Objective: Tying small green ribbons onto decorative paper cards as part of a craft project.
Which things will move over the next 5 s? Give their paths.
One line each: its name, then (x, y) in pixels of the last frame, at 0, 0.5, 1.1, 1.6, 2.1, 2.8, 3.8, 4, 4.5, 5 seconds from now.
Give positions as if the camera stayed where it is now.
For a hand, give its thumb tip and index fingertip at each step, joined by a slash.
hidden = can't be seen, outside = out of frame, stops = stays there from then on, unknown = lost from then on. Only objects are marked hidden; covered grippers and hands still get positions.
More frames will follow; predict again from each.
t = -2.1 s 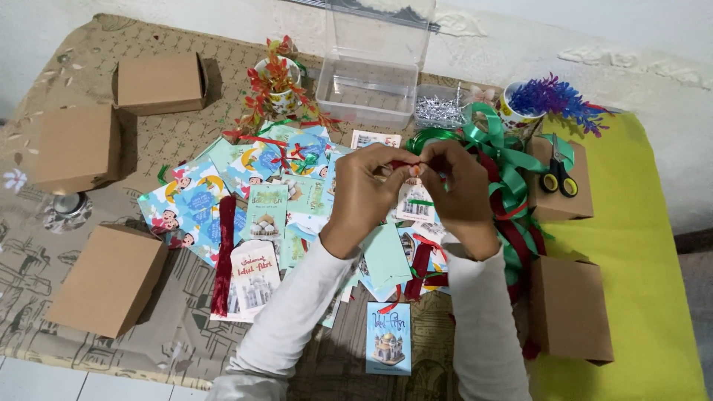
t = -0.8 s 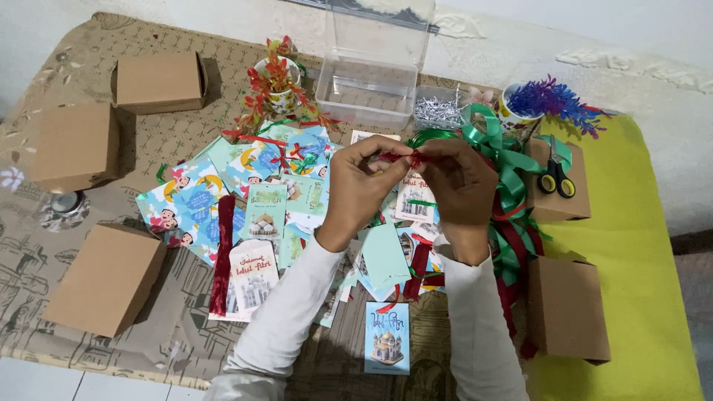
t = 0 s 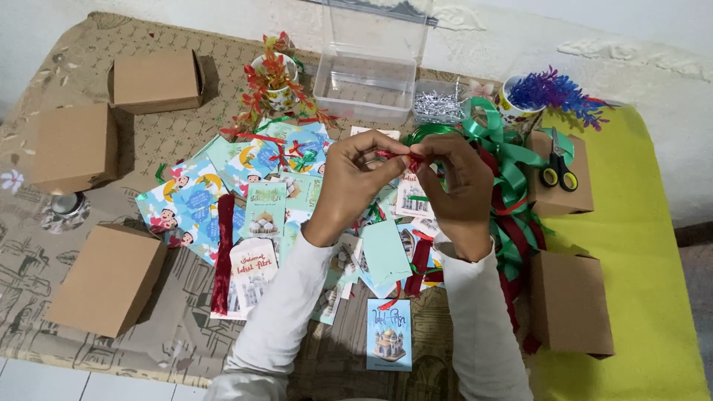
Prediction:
dark red ribbon bow: (409, 158) (414, 159) (412, 152) (420, 150) (414, 158) (407, 166) (419, 153) (410, 154) (410, 157) (411, 142)
left hand: (409, 160)/(410, 149) (409, 160)/(412, 148) (411, 161)/(410, 148) (400, 149)/(400, 141) (387, 143)/(391, 138) (402, 152)/(402, 142) (409, 170)/(413, 137) (411, 170)/(410, 142) (412, 172)/(413, 141) (410, 157)/(397, 129)
right hand: (418, 161)/(415, 148) (420, 161)/(437, 153) (419, 153)/(426, 151) (427, 159)/(446, 156) (419, 170)/(436, 163) (416, 177)/(428, 146) (424, 158)/(425, 157) (418, 160)/(416, 158) (431, 153)/(429, 154) (408, 163)/(414, 157)

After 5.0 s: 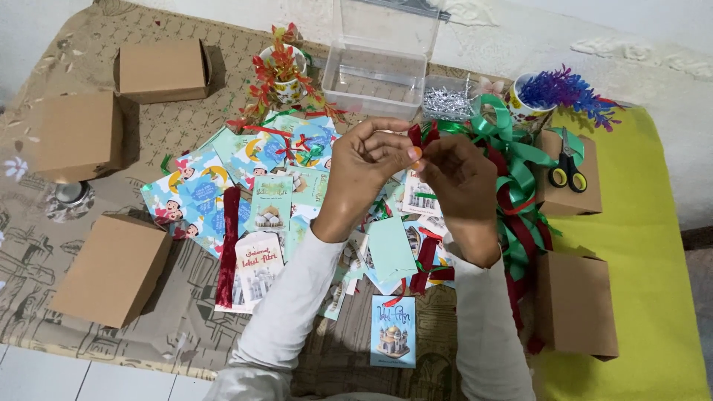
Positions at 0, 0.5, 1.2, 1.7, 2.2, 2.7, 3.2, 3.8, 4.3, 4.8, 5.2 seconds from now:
dark red ribbon bow: (422, 138) (426, 141) (421, 143) (424, 145) (429, 165) (431, 163) (439, 172) (434, 162) (430, 156) (427, 150) (436, 153)
left hand: (421, 154)/(409, 124) (424, 157)/(413, 127) (415, 153)/(406, 128) (420, 154)/(411, 130) (429, 171)/(429, 156) (425, 164)/(426, 140) (423, 162)/(420, 143) (430, 169)/(427, 128) (430, 167)/(424, 135) (432, 164)/(427, 145) (431, 159)/(427, 146)
right hand: (418, 159)/(424, 153) (424, 158)/(424, 159) (426, 165)/(433, 151) (424, 163)/(427, 162) (440, 156)/(440, 142) (433, 159)/(434, 153) (450, 157)/(448, 162) (447, 157)/(452, 150) (436, 160)/(452, 145) (435, 158)/(435, 155) (438, 160)/(438, 159)

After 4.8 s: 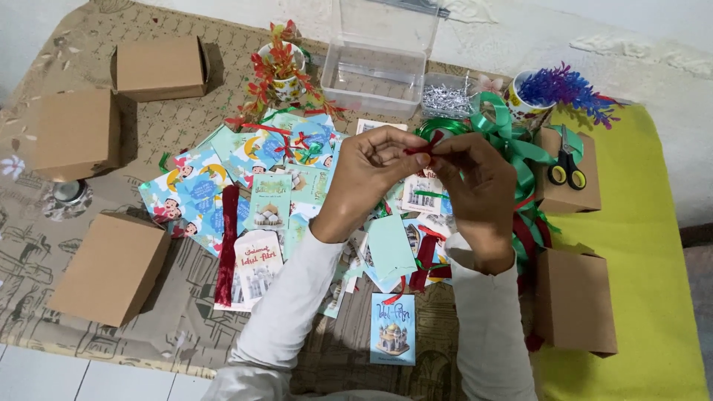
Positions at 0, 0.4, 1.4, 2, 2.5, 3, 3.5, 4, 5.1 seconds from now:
dark red ribbon bow: (427, 147) (436, 150) (442, 164) (445, 162) (440, 143) (433, 143) (430, 142) (433, 143) (427, 140)
left hand: (432, 161)/(426, 142) (431, 156)/(427, 143) (429, 160)/(435, 153) (429, 159)/(436, 155) (428, 151)/(422, 145) (426, 153)/(409, 133) (424, 152)/(408, 129) (426, 153)/(409, 122) (429, 156)/(420, 127)
right hand: (434, 155)/(435, 153) (437, 158)/(437, 156) (455, 145)/(447, 150) (465, 142)/(453, 149) (441, 146)/(452, 128) (439, 146)/(453, 141) (432, 150)/(431, 151) (440, 145)/(435, 148) (429, 147)/(426, 148)

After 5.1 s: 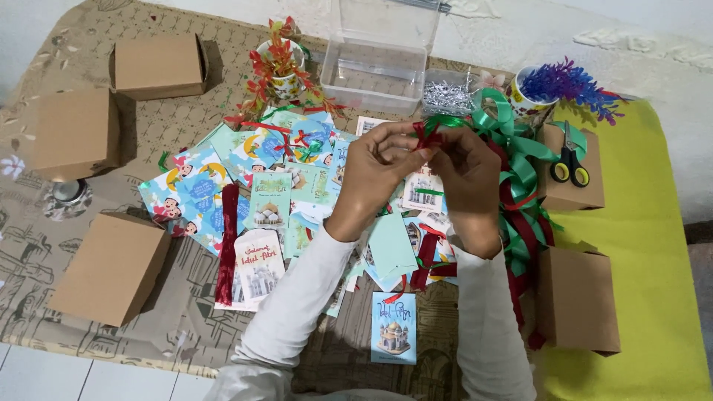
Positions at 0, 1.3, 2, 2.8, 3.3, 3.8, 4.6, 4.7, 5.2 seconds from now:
dark red ribbon bow: (428, 138) (403, 142) (359, 137) (325, 138) (307, 139) stops
white Idul Fitri card with mosque picture: (423, 185) (423, 185) (423, 185) (423, 185) (415, 182) (411, 182) (412, 197) stops
left hand: (430, 155)/(420, 125) (393, 149)/(385, 137) (355, 143)/(358, 133) (323, 132)/(318, 113) (366, 142)/(371, 127) (373, 144)/(379, 129) (381, 150)/(388, 135) (381, 150)/(388, 135) (406, 166)/(416, 149)
right hand: (430, 145)/(427, 146) (419, 147)/(433, 126) (458, 136)/(454, 139) (441, 157)/(438, 147) (422, 154)/(417, 145) (420, 155)/(411, 150) (457, 158)/(455, 147) (437, 186)/(442, 181) (428, 174)/(435, 184)

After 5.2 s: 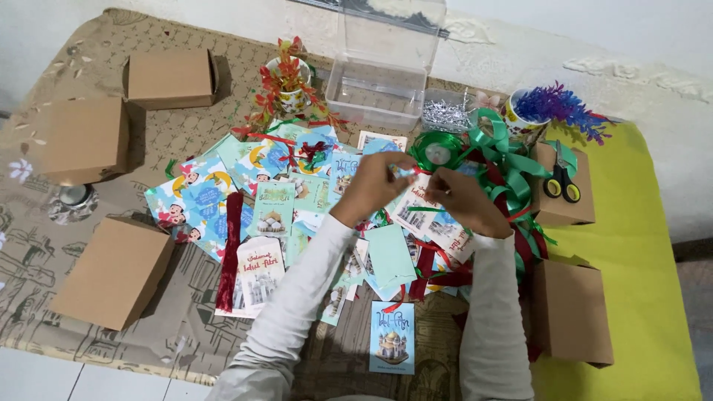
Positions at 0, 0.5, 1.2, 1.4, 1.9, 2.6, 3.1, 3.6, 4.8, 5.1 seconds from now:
short thin green ribbon: (426, 208) (426, 192) (419, 190) (418, 173) (416, 159) (413, 152) (417, 158) (420, 150) stops
left hand: (407, 178)/(416, 163) (426, 197)/(430, 187) (402, 187)/(404, 192) (406, 160)/(412, 164) (394, 137)/(399, 143) (406, 141)/(409, 144) (407, 143)/(411, 147) (414, 151)/(413, 151) stops
right hand: (427, 186)/(434, 196) (438, 201)/(439, 206) (428, 186)/(426, 190) (428, 182)/(425, 183) (434, 162)/(432, 163) (443, 150)/(438, 148) (437, 154)/(432, 147) (428, 150)/(428, 146) (430, 146)/(437, 142) (426, 149)/(426, 148)

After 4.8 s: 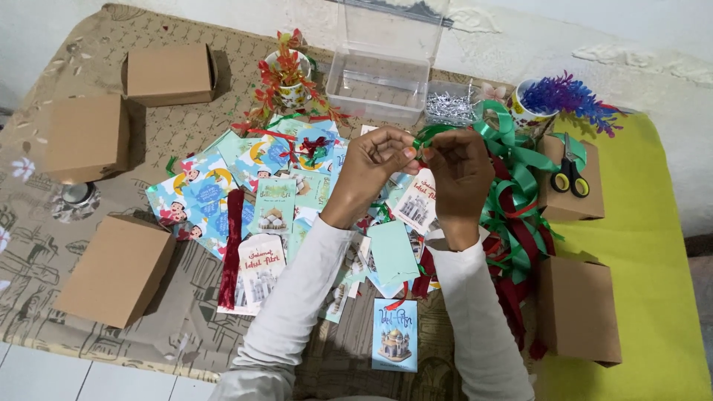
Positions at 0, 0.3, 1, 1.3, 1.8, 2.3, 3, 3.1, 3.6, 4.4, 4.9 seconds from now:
short thin green ribbon: (420, 148) (418, 147) (417, 153) (418, 156) (417, 155) (407, 172) (410, 168) (413, 165) (417, 156) (424, 152) (433, 161)
left hand: (414, 150)/(416, 143) (414, 152)/(413, 142) (413, 156)/(415, 145) (423, 164)/(421, 148) (413, 159)/(417, 150) (405, 166)/(406, 161) (402, 163)/(406, 154) (407, 165)/(409, 155) (415, 162)/(416, 152) (418, 155)/(420, 147) (425, 160)/(434, 162)
right hand: (432, 142)/(439, 137) (428, 145)/(427, 144) (425, 147)/(420, 145) (426, 150)/(431, 146) (421, 157)/(420, 153) (416, 164)/(415, 163) (416, 163)/(413, 162) (417, 166)/(416, 161) (420, 160)/(420, 161) (430, 150)/(425, 158) (446, 150)/(432, 161)

